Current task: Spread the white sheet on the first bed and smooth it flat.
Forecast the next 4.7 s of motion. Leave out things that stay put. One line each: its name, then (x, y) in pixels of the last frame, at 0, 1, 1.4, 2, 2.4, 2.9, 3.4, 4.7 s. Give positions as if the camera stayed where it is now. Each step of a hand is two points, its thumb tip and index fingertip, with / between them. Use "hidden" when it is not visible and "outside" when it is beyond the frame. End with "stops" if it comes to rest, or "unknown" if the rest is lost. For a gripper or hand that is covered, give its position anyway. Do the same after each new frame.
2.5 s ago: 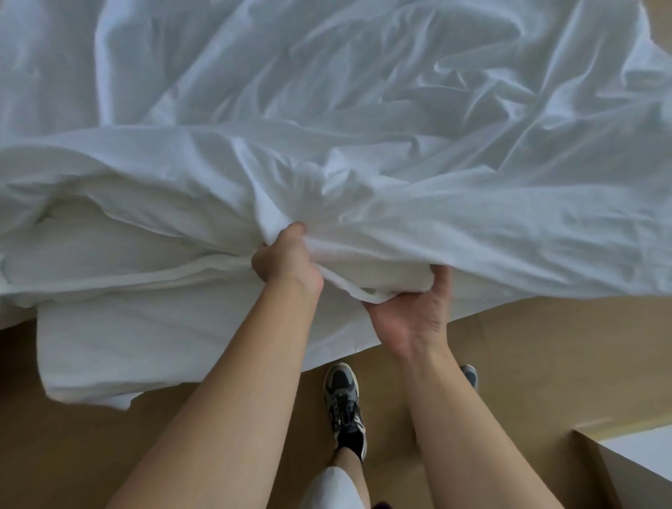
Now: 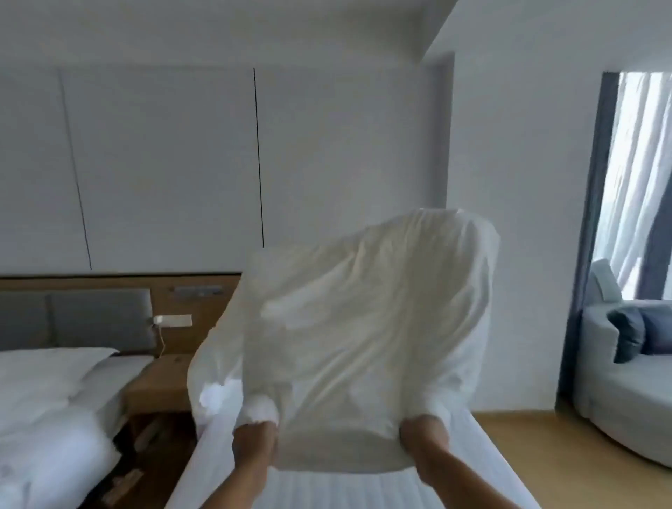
white sheet (duvet): (362, 331) outside outside hidden outside outside outside outside
left hand: (270, 415)/(269, 418) outside unknown
right hand: (404, 417)/(405, 415) outside unknown

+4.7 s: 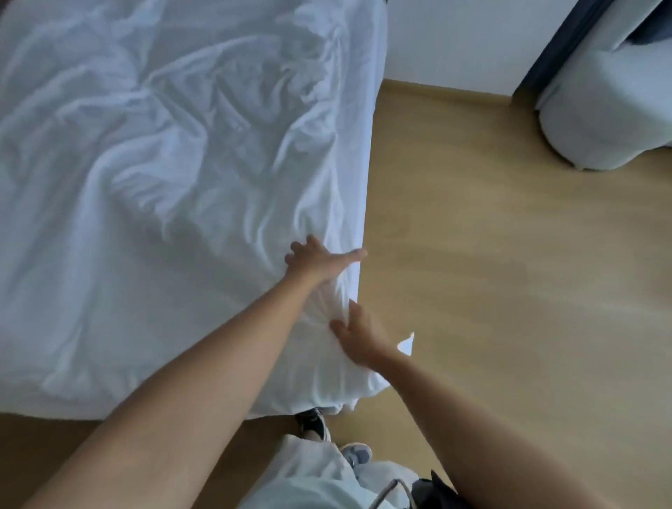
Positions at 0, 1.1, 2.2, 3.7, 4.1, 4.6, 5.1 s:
white sheet (duvet): (178, 199) (239, 166) (273, 113) (286, 9) outside outside outside
left hand: (359, 255)/(311, 248) (366, 284)/(366, 274) (347, 153)/(336, 146) (370, 48)/(344, 40) (364, 44)/(353, 42) outside outside
right hand: (334, 322)/(339, 313) (350, 203)/(345, 226) (346, 121)/(350, 128) (342, 7)/(340, 11) outside outside outside

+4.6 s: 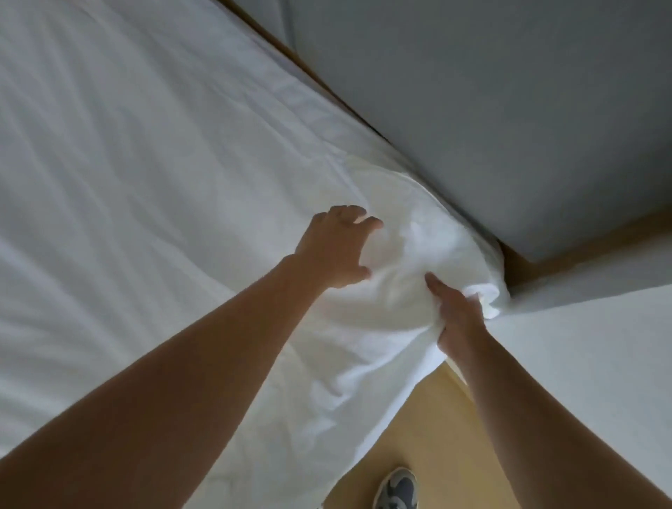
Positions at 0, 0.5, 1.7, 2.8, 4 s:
white sheet (duvet): (189, 220) (234, 192) (135, 310) outside (296, 318)
left hand: (370, 273)/(379, 221) (394, 257)/(388, 221) (201, 447)/(149, 386) outside (399, 256)/(409, 234)
right hand: (427, 271)/(443, 281) (452, 263)/(481, 276) (193, 446)/(239, 364) outside (448, 328)/(434, 334)

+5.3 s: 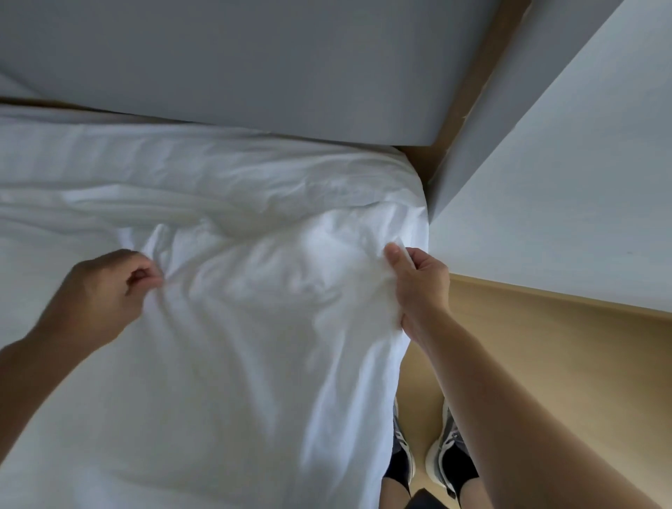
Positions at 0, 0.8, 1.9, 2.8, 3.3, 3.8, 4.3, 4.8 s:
white sheet (duvet): (200, 357) (160, 331) (123, 344) (138, 413) outside outside outside outside
left hand: (148, 285)/(149, 280) (284, 300)/(285, 297) (334, 272)/(314, 247) (297, 336)/(268, 333) (125, 507)/outside outside outside outside
right hand: (390, 245)/(389, 270) (322, 288)/(310, 296) (348, 266)/(340, 278) (303, 424)/(306, 430) outside outside outside outside

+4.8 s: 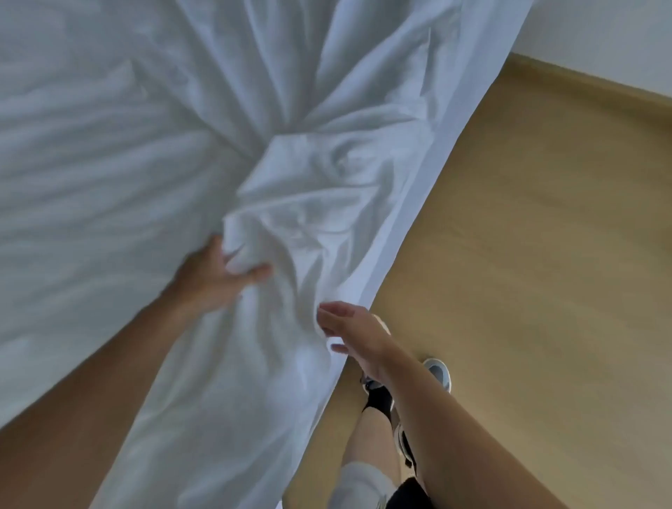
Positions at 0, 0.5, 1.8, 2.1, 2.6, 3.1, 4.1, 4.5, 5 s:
white sheet (duvet): (189, 199) (123, 306) outside outside outside outside outside outside outside
left hand: (267, 268)/(238, 251) (207, 390)/(199, 384) outside outside outside outside outside outside outside
right hand: (312, 308)/(307, 312) (227, 430)/(247, 421) outside outside outside outside outside outside outside

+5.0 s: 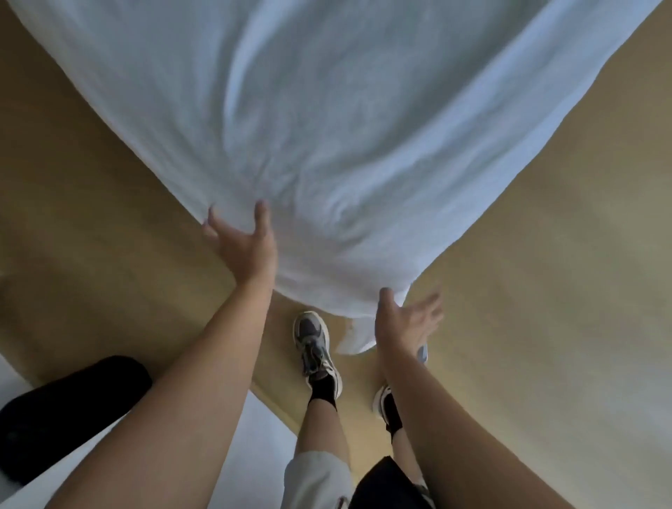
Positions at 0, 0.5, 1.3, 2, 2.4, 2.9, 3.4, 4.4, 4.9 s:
white sheet (duvet): (336, 126) outside outside outside outside outside outside outside outside
left hand: (262, 198)/(218, 204) (360, 153)/(341, 76) outside outside outside outside outside outside outside
right hand: (383, 287)/(432, 281) (350, 176)/(429, 151) (336, 52)/(438, 57) outside outside outside outside outside outside

